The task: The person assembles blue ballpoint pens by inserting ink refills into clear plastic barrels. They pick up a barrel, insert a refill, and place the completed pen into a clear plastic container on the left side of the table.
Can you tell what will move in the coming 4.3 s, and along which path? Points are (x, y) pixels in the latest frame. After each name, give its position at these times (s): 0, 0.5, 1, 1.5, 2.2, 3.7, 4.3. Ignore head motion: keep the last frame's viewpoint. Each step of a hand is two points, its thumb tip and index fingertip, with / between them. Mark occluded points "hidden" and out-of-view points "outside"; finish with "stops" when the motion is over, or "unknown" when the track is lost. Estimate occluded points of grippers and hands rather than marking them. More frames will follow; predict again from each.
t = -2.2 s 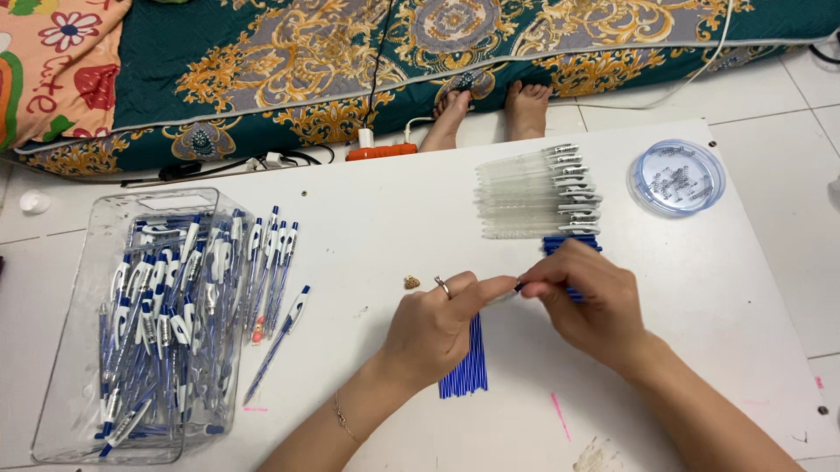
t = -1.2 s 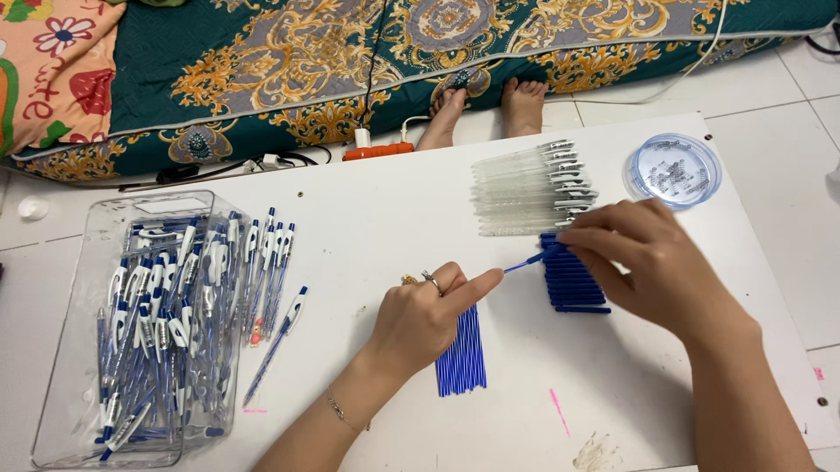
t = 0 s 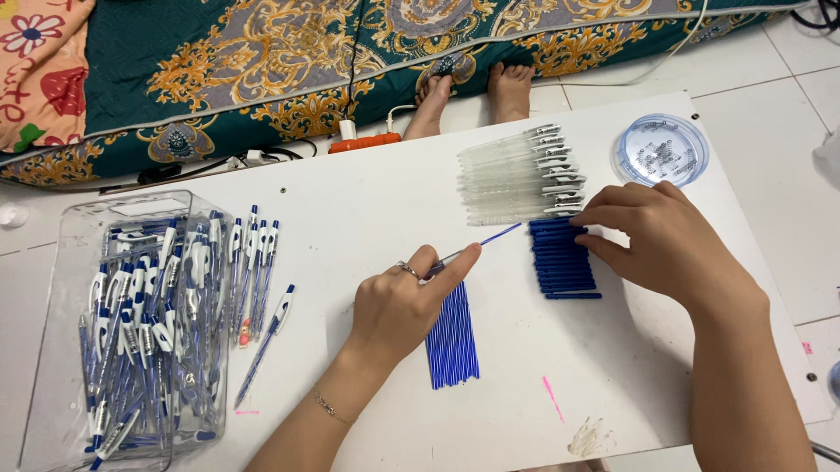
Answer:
clear pen barrel with white clip: (437, 266) (448, 278) (424, 257) (427, 267) (423, 281) (535, 151) (524, 155)
thin blue ink refill: (483, 241) (542, 239) (492, 302) (475, 325) hidden hidden hidden
left hand: (411, 276)/(469, 248) (434, 280)/(485, 265) (407, 264)/(459, 240) (434, 263)/(466, 246) (465, 287)/(471, 282) (328, 261)/(335, 250) (307, 305)/(297, 289)
right hand: (582, 239)/(575, 226) (562, 224)/(558, 242) (510, 304)/(494, 312) (484, 311)/(477, 311) (490, 277)/(458, 301) (585, 144)/(582, 139) (570, 141)/(570, 137)

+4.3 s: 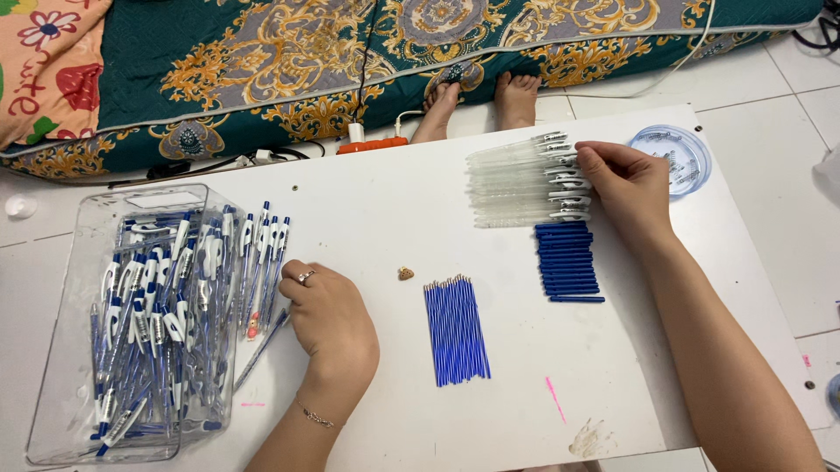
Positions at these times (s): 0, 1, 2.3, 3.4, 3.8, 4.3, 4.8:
clear pen barrel with white clip: (268, 337) (415, 284) hidden (418, 282) (397, 272) (377, 266) (380, 267)
thin blue ink refill: hidden hidden hidden hidden (517, 246) (498, 280) (494, 302)
left hand: (316, 300)/(306, 284) (459, 273)/(469, 260) (439, 267)/(468, 260) (479, 280)/(495, 284) (456, 257)/(468, 258) (432, 243)/(448, 247) (452, 254)/(460, 256)
right hand: (579, 147)/(579, 143) (518, 239)/(515, 235) (597, 224)/(596, 226) (513, 286)/(501, 268) (559, 235)/(560, 241) (520, 312)/(510, 311) (494, 310)/(495, 304)

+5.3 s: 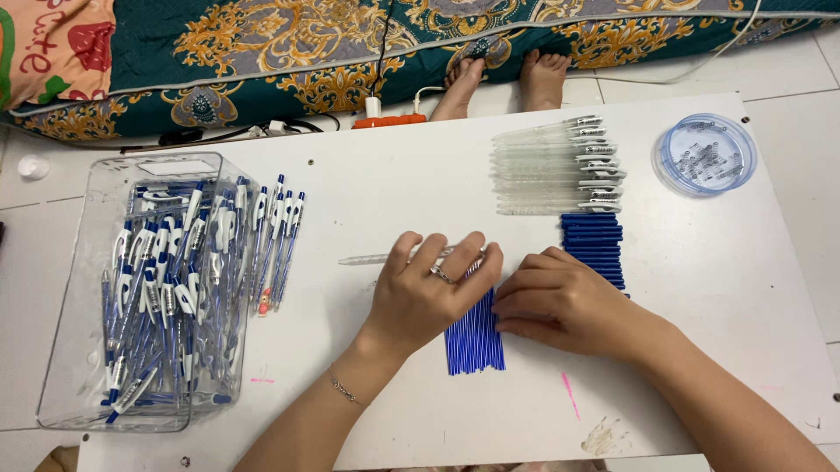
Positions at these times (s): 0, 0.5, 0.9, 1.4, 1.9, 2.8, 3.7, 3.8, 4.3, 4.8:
clear pen barrel with white clip: (409, 256) (429, 274) (432, 263) (465, 264) (598, 153) (567, 146) hidden hidden hidden hidden
left hand: (485, 253)/(491, 255) (511, 276)/(528, 282) (482, 251)/(484, 249) (490, 265)/(490, 253) (489, 260)/(466, 218) (481, 260)/(459, 223) (404, 270)/(421, 256) (424, 258)/(421, 251) (411, 232)/(403, 240) (311, 229)/(306, 214)
right hand: (496, 320)/(496, 316) (530, 261)/(489, 273) (685, 167)/(669, 146) (543, 271)/(527, 255) (650, 162)/(643, 148) (618, 149)/(614, 136) (618, 298)/(617, 301) (621, 301)/(623, 305) (613, 296)/(617, 301) (604, 267)/(606, 265)

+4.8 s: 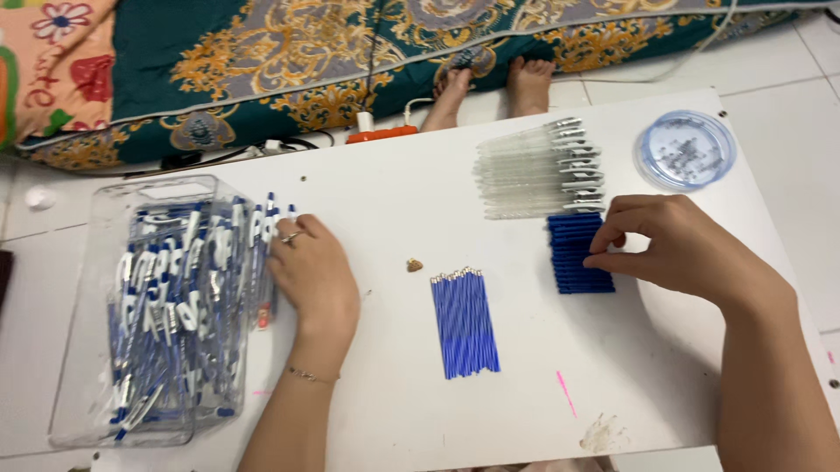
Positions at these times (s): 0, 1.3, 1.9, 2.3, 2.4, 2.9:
clear pen barrel with white clip: (283, 260) (433, 260) (443, 257) (445, 258) (443, 255) (453, 253)
left hand: (306, 241)/(301, 226) (449, 244)/(479, 235) (440, 242)/(476, 235) (451, 241)/(476, 237) (448, 240)/(476, 235) (452, 239)/(484, 238)
right hand: (593, 263)/(594, 261) (605, 197)/(602, 203) (610, 222)/(601, 222) (610, 223)/(600, 221) (610, 221)/(601, 220) (609, 211)/(602, 214)

